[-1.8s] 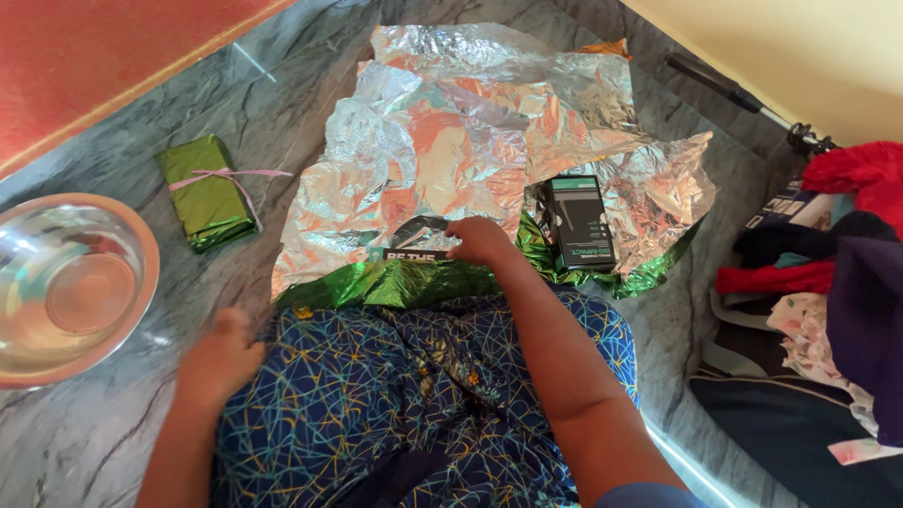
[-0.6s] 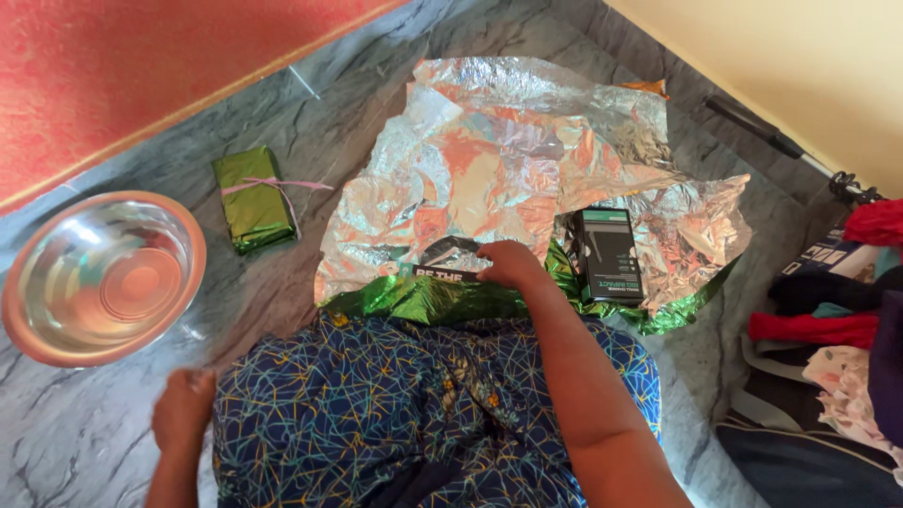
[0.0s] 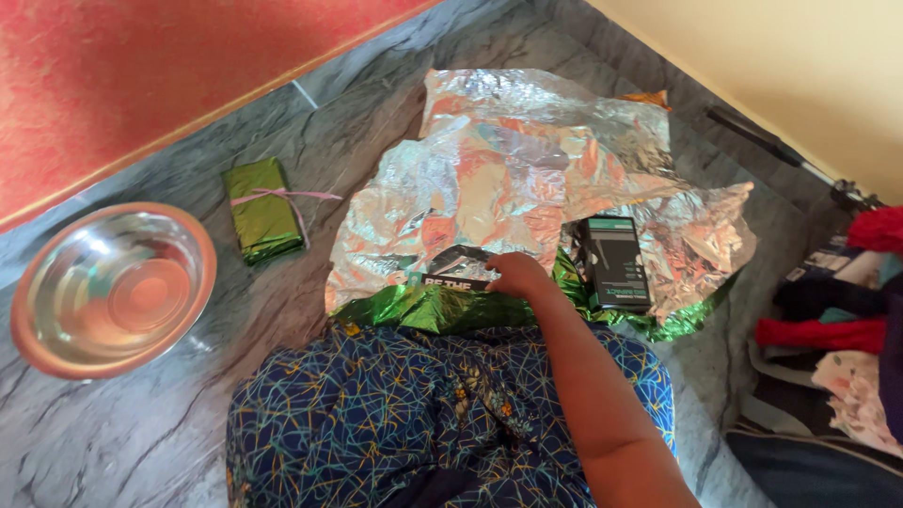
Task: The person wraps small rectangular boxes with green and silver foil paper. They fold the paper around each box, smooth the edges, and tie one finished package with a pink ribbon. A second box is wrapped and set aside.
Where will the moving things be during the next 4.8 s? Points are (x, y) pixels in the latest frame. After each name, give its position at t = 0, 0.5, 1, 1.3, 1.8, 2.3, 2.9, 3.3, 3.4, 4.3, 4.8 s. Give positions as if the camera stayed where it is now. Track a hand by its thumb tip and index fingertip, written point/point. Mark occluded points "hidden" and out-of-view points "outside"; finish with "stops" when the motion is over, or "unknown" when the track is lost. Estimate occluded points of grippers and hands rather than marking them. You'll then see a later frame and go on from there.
green and silver foil sheet: (451, 230) (463, 219) (474, 223) (474, 223) (474, 223) (474, 223) (474, 223) (474, 223) (474, 223) (474, 223) (444, 233)
red cloth: (818, 334) (818, 334) (818, 334) (866, 327) (826, 350) (813, 383) (821, 390) (831, 380) (832, 381) (809, 397) (779, 368)
left hand: (246, 423)/(246, 425) (260, 412)/(255, 418) (265, 377)/(252, 383) (459, 362)/(449, 355) (486, 385)/(482, 374) (488, 392)/(482, 382) (706, 431)/(721, 424) (724, 435)/(753, 422) (715, 434)/(747, 421) (516, 346)/(544, 317) (411, 303)/(407, 279)
right hand: (490, 290)/(489, 268) (513, 290)/(512, 262) (681, 347)/(692, 338) (777, 333)/(782, 320) (723, 357)/(725, 363) (711, 424)/(709, 421) (738, 443)/(726, 429) (735, 399)/(733, 396) (733, 396)/(730, 390) (677, 401)/(686, 408) (619, 321)/(618, 320)

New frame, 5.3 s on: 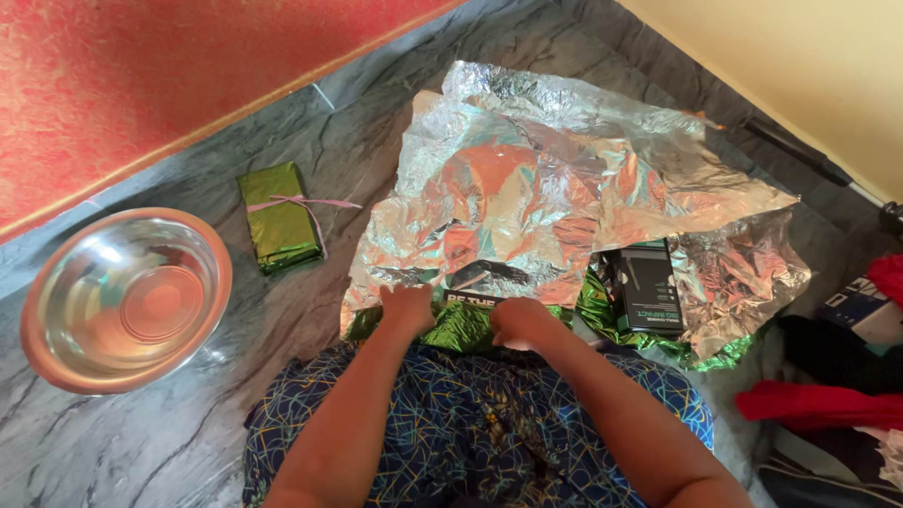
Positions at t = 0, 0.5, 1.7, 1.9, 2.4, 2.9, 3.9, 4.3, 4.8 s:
left hand: (425, 320)/(424, 292) (410, 296)/(413, 292) (444, 325)/(455, 285) (442, 320)/(447, 285) (441, 317)/(446, 287) (443, 315)/(447, 290) (442, 312)/(435, 302) (441, 302)/(429, 293) (442, 290)/(431, 289)
right hand: (497, 344)/(502, 334) (498, 330)/(499, 301) (490, 325)/(487, 296) (487, 316)/(486, 293) (502, 321)/(505, 296) (505, 302)/(511, 298) (508, 311)/(513, 303) (503, 301)/(511, 295) (505, 304)/(511, 297)

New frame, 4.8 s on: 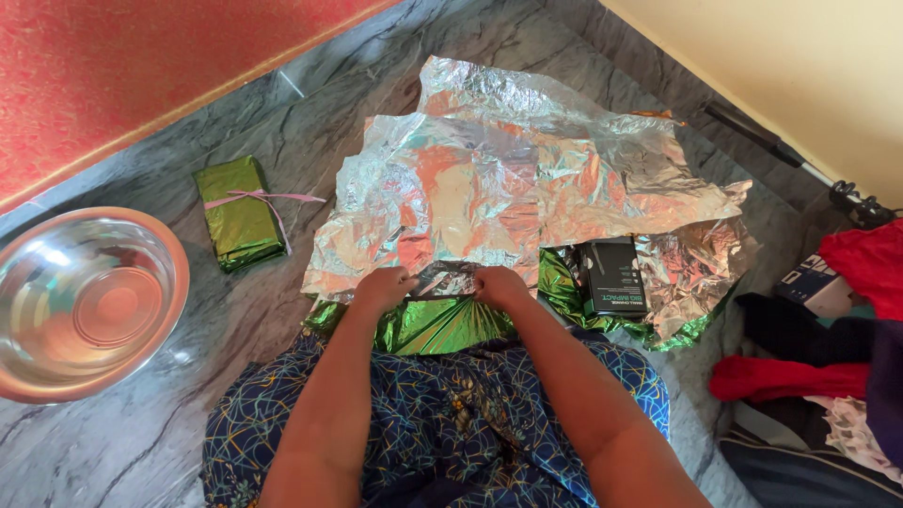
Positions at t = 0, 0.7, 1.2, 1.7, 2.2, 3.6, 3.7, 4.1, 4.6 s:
left hand: (416, 285)/(404, 285) (414, 290)/(401, 286) (404, 295)/(401, 294) (396, 306)/(384, 283) (398, 277)/(391, 272) (400, 270)/(400, 261) (409, 262)/(404, 252) (450, 295)/(444, 262) (440, 277)/(430, 274)
right hand: (478, 298)/(484, 291) (475, 284)/(484, 280) (476, 279)/(484, 275) stops

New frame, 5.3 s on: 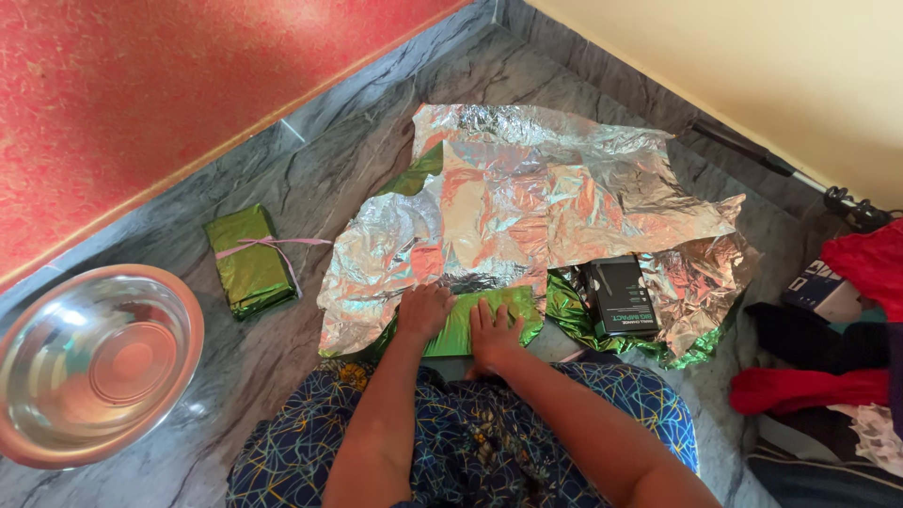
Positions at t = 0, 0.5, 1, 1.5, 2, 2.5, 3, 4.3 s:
left hand: (453, 298)/(443, 298) (454, 298)/(444, 299) (458, 304)/(450, 303) (435, 336)/(407, 321) (408, 320)/(402, 294) (400, 315)/(399, 306) stops
right hand: (467, 381)/(475, 307) (471, 373)/(477, 296) (476, 373)/(475, 297) stops

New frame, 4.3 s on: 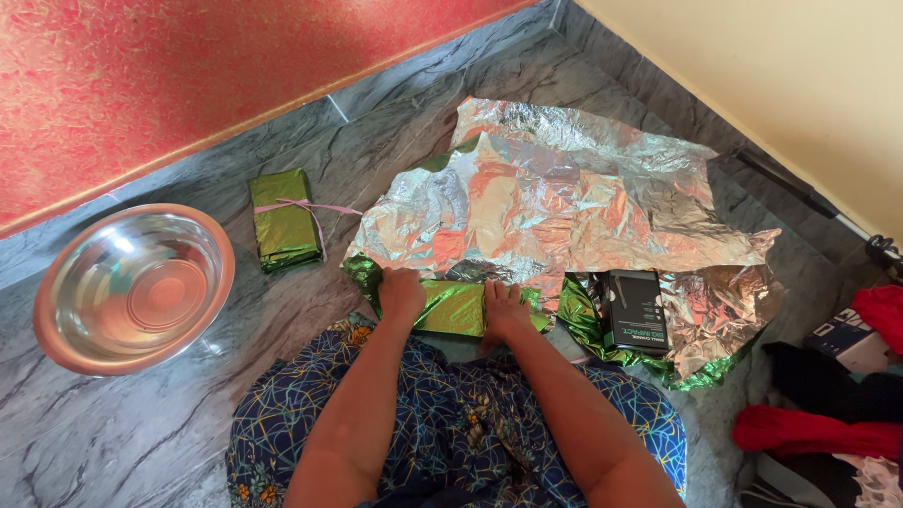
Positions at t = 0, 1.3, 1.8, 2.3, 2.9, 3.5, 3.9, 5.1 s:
green and silver foil sheet: (463, 241) (454, 242) (444, 241) (446, 239) (443, 236) stops
left hand: (415, 284)/(416, 279) (421, 267)/(416, 264) (423, 268)/(417, 263) (418, 263)/(417, 259) (426, 264)/(425, 258) (490, 295)/(478, 274) (464, 302)/(451, 276) (429, 282)/(414, 260)
right hand: (481, 353)/(490, 279) (489, 331)/(486, 268) (484, 340)/(485, 267) (477, 347)/(467, 276) (480, 350)/(474, 279) (474, 332)/(472, 280) (472, 337)/(473, 274) (482, 337)/(507, 265)

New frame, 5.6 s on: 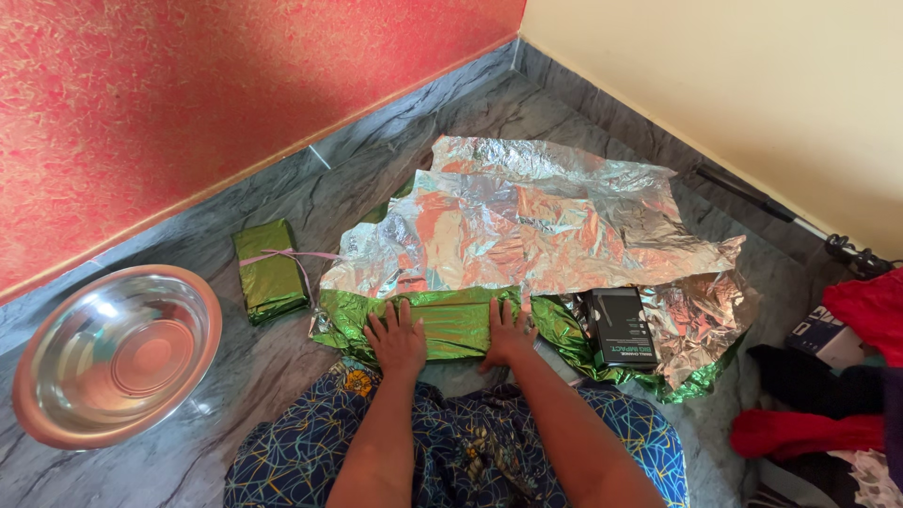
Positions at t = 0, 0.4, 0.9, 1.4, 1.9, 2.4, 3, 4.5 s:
left hand: (420, 321)/(403, 300) (420, 322)/(402, 300) (419, 323)/(402, 301) (430, 315)/(405, 290) (450, 326)/(441, 300) (452, 329)/(439, 301) (450, 321)/(428, 294) (339, 310)/(330, 308)
right hand: (480, 373)/(495, 297) (479, 375)/(493, 298) (478, 374)/(492, 297) (478, 368)/(485, 291) (451, 374)/(449, 308) (457, 372)/(460, 306) (460, 376)/(461, 308) (467, 372)/(463, 306)

